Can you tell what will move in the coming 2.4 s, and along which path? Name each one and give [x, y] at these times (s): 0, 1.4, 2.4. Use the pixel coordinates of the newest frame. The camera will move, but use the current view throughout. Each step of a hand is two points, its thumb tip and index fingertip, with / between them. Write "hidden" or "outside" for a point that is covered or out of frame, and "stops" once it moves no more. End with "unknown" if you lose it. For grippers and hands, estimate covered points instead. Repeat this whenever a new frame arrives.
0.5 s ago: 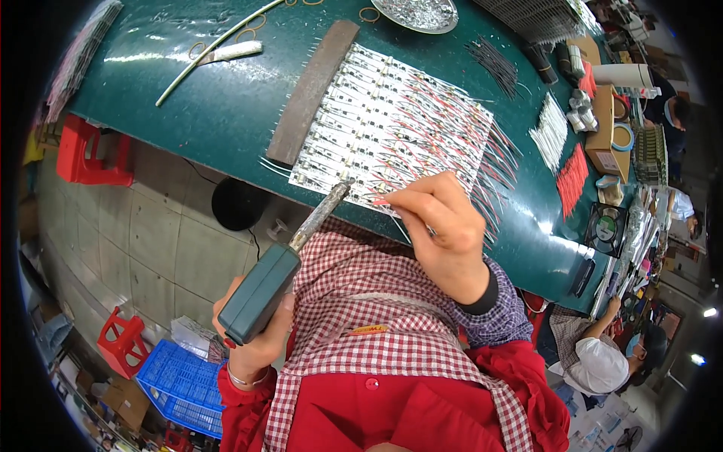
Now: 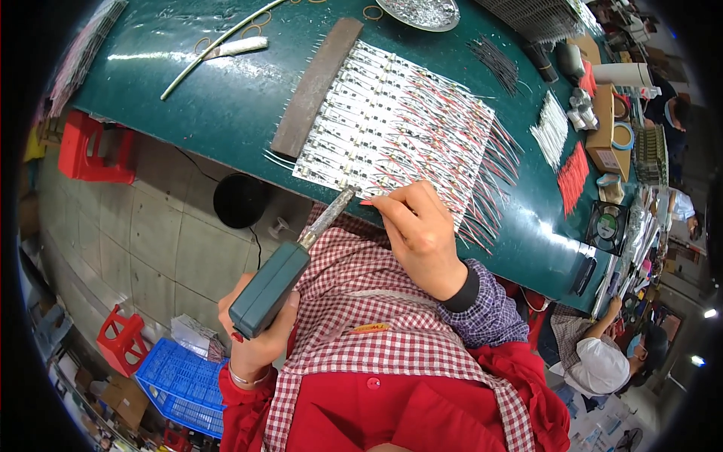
dark green soldering gun: [284, 270] [204, 166] [237, 41]
short red wires: [368, 202] [401, 218] hidden
left hand: [290, 297]/[284, 280] [231, 205]/[224, 181] [222, 60]/[195, 75]
right hand: [386, 210]/[378, 200] [423, 221]/[417, 213] [567, 179]/[575, 166]

